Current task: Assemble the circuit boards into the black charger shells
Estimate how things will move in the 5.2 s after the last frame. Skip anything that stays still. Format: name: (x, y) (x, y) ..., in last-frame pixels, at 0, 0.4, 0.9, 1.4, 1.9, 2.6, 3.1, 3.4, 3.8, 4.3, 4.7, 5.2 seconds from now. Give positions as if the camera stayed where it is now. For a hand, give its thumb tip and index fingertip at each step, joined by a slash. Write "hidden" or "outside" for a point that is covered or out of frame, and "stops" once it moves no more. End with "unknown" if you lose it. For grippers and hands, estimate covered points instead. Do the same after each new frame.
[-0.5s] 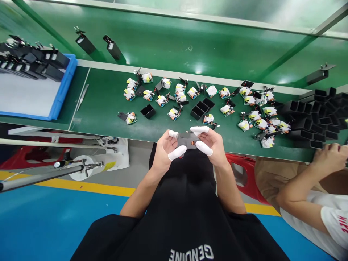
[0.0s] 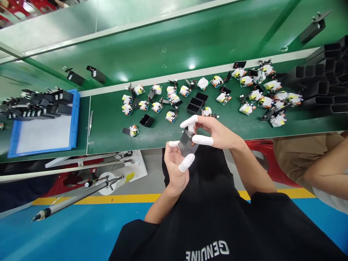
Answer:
black charger shell with circuit board: (186, 144) (187, 143) (187, 138) (191, 134) (186, 133) (175, 133) (173, 136) (173, 137) (174, 134) (180, 130) (183, 129) (183, 126)
left hand: (194, 154)/(179, 146) (188, 151)/(179, 145) (184, 145)/(180, 140) (193, 140)/(181, 135) (193, 141)/(178, 132) (178, 139)/(170, 135) (176, 138)/(171, 139) (174, 139)/(169, 138) (173, 139)/(169, 135) (181, 140)/(182, 141) (163, 132)/(163, 133) (164, 132)/(164, 136)
right hand: (189, 138)/(183, 131) (189, 142)/(190, 132) (188, 136)/(194, 128) (192, 133)/(199, 127) (203, 125)/(202, 124) (185, 130)/(175, 122) (178, 136)/(180, 140) (174, 131)/(176, 131) (176, 132)/(177, 131) (183, 133)/(180, 132) (183, 130)/(180, 127) (184, 128)/(181, 128)

